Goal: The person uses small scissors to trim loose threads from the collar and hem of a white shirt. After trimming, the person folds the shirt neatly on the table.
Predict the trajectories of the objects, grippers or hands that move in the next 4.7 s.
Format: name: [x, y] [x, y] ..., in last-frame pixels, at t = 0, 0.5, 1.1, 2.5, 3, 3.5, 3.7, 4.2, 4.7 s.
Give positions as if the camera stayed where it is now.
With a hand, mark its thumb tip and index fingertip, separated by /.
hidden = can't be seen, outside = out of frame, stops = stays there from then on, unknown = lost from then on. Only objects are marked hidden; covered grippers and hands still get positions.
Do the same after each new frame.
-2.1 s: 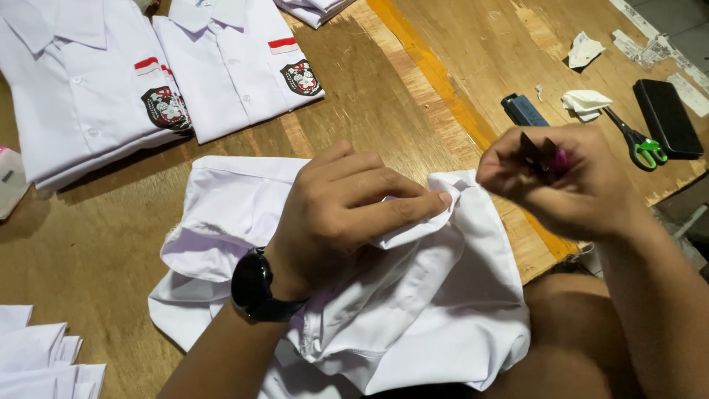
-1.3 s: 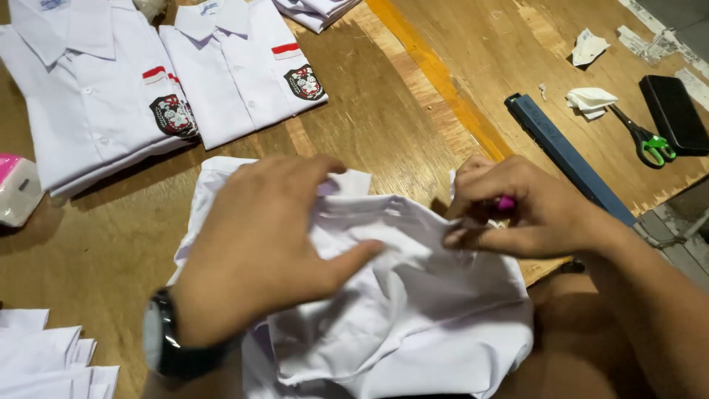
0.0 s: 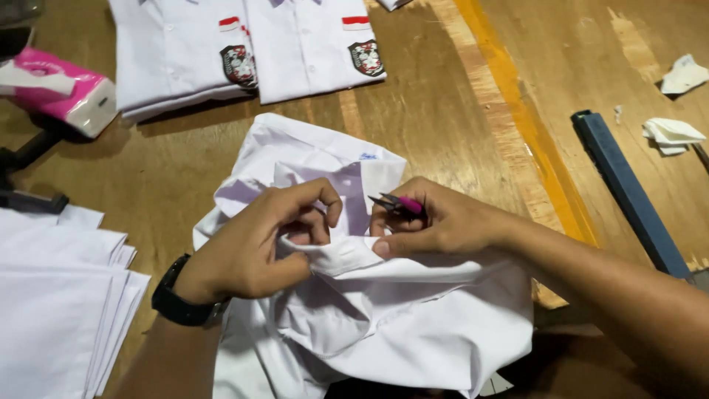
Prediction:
white short-sleeved shirt: [354, 272] [328, 267] [330, 263] [322, 246] [308, 244] [311, 241] [310, 241] [316, 246] [314, 247]
small pink and black thread snips: [403, 206] [434, 210] [445, 231] [527, 233] [463, 286] [464, 241] [564, 218] [522, 259] [524, 259]
left hand: [314, 254]/[326, 233] [338, 255]/[346, 246] [371, 270]/[360, 235] [394, 269]/[387, 258] [395, 275]/[395, 262] [388, 274]/[398, 266] [389, 275]/[396, 269] [398, 279]/[381, 258] [381, 273]/[384, 276]
right hand: [373, 251]/[384, 248] [383, 245]/[389, 227] [396, 251]/[405, 252] [494, 221]/[497, 236] [388, 288]/[397, 260] [433, 246]/[428, 247] [533, 210]/[531, 230] [456, 252]/[460, 250] [474, 255]/[477, 257]

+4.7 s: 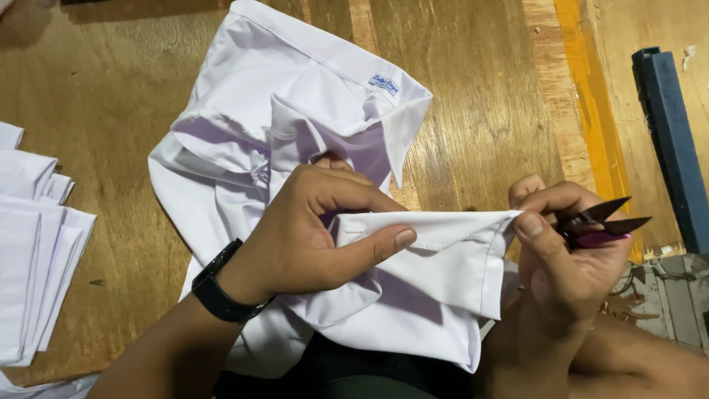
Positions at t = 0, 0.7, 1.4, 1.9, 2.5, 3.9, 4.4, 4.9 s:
white short-sleeved shirt: [321, 194] [332, 201] [340, 200] [331, 213] [327, 210] [358, 197] stops
small pink and black thread snips: [593, 229] [645, 209] [668, 192] [544, 221] [564, 191] [489, 241] [645, 178] [475, 243]
left hand: [417, 238]/[418, 241] [376, 242]/[350, 221] [334, 168]/[322, 187] [346, 190]/[308, 190] [336, 179]/[325, 178] [405, 210]/[387, 162] [399, 198]/[385, 154] [365, 172]/[365, 101]
right hand: [524, 219]/[524, 220] [576, 198]/[581, 207] [596, 155]/[625, 147] [466, 213]/[471, 208] [501, 194]/[507, 186] [422, 209]/[436, 197] [602, 153]/[589, 181] [425, 224]/[432, 213]

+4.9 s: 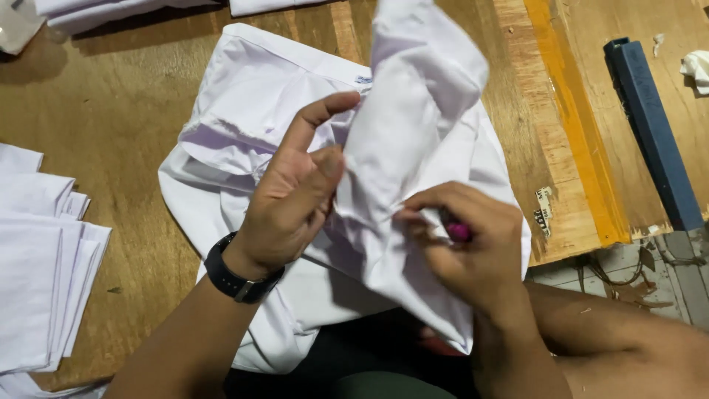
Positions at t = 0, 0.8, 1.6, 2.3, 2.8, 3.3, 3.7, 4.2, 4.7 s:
white short-sleeved shirt: [349, 194] [344, 197] [344, 191] [342, 187] [335, 189] stops
small pink and black thread snips: [456, 228] [554, 166] [507, 246] [488, 198] [471, 188] [476, 197] [463, 196] [494, 187] [460, 217]
left hand: [346, 167]/[345, 106] [381, 210]/[369, 176] [403, 228]/[406, 234] [408, 213]/[408, 210] [410, 222]/[407, 222] [409, 223]/[403, 225] [412, 229]/[407, 225] [407, 222]/[405, 218] [409, 217]/[407, 216]
right hand: [409, 214]/[415, 204] [514, 161]/[511, 167] [425, 240]/[435, 216] [426, 213]/[435, 196] [424, 203]/[425, 205] [418, 211]/[421, 213] [415, 213]/[415, 208] [514, 180]/[456, 175] [433, 228]/[430, 202]

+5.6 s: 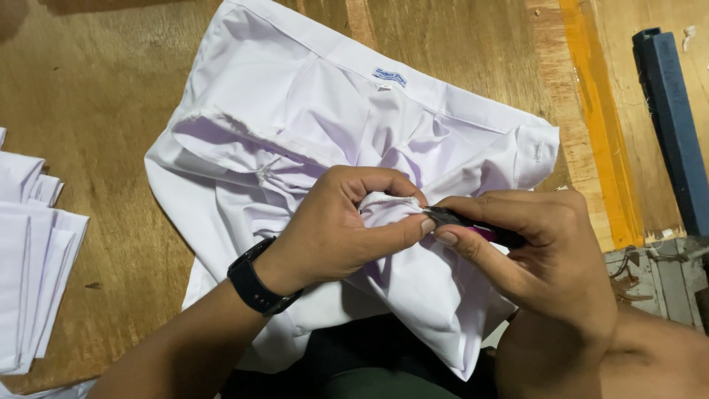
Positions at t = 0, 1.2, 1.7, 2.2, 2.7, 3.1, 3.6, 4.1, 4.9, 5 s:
white short-sleeved shirt: [349, 188] [351, 196] [359, 202] [363, 216] [384, 235] [393, 328] [380, 336] outside outside outside
small pink and black thread snips: [474, 226] [663, 144] [524, 142] [561, 108] stops
left hand: [428, 222]/[426, 216] [446, 258]/[437, 231] [294, 159]/[275, 114] [230, 131]/[161, 77] [264, 202]/[197, 130] [246, 336]/[224, 295] [281, 311]/[259, 277] outside outside outside
right hand: [441, 237]/[440, 210] [632, 122]/outside [486, 145]/[498, 126] [598, 92]/[583, 102] [541, 152]/[549, 125] [547, 239]/[551, 225] [479, 250]/[504, 247] [630, 398]/[641, 388] outside outside

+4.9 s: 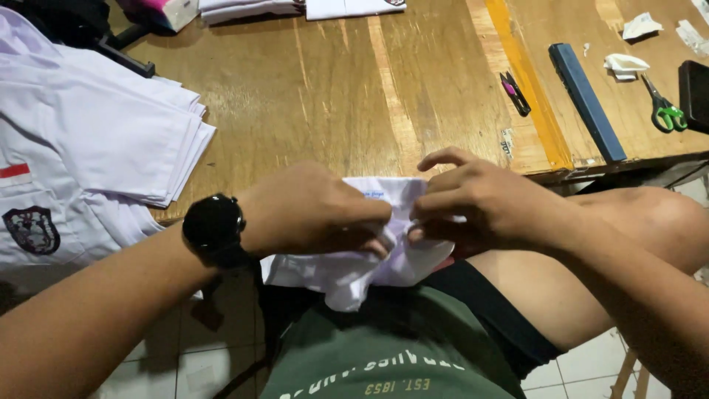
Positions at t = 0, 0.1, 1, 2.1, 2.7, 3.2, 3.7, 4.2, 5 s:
white short-sleeved shirt: [371, 244] [383, 211] [397, 132] [367, 141] [367, 137] [378, 129] [364, 139] [375, 129] [380, 136]
left hand: [379, 251]/[373, 235] [389, 232]/[358, 213] [381, 127]/[348, 64] [398, 96]/[363, 94] [356, 108]/[360, 101] [331, 117]/[312, 113] [346, 120]/[332, 122] [366, 123]/[345, 78] [383, 48]/[383, 34]
right hand: [421, 254]/[419, 235] [435, 243]/[428, 215] [437, 106]/[446, 96] [431, 132]/[449, 123] [396, 188]/[407, 163] [459, 132]/[457, 132] [436, 179]/[440, 149] [495, 99]/[499, 77] [388, 65]/[390, 35]

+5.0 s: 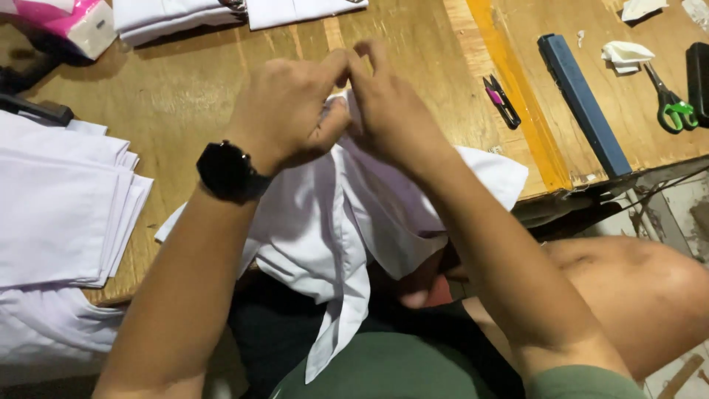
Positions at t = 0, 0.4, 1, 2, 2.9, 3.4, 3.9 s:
white short-sleeved shirt: [343, 211] [336, 198] [330, 201] [340, 191] [344, 193] [341, 188] [351, 186]
left hand: [336, 101]/[337, 77] [262, 179]/[241, 182] [253, 163]/[236, 169] [278, 285]/[246, 286] [374, 242]/[362, 186] [369, 245]/[363, 183] [320, 226]/[325, 190]
right hand: [349, 107]/[348, 71] [378, 129]/[403, 99] [400, 152]/[409, 149] [454, 229]/[474, 205] [379, 218]/[381, 205] [378, 206]/[380, 205] [531, 166]/[568, 143]

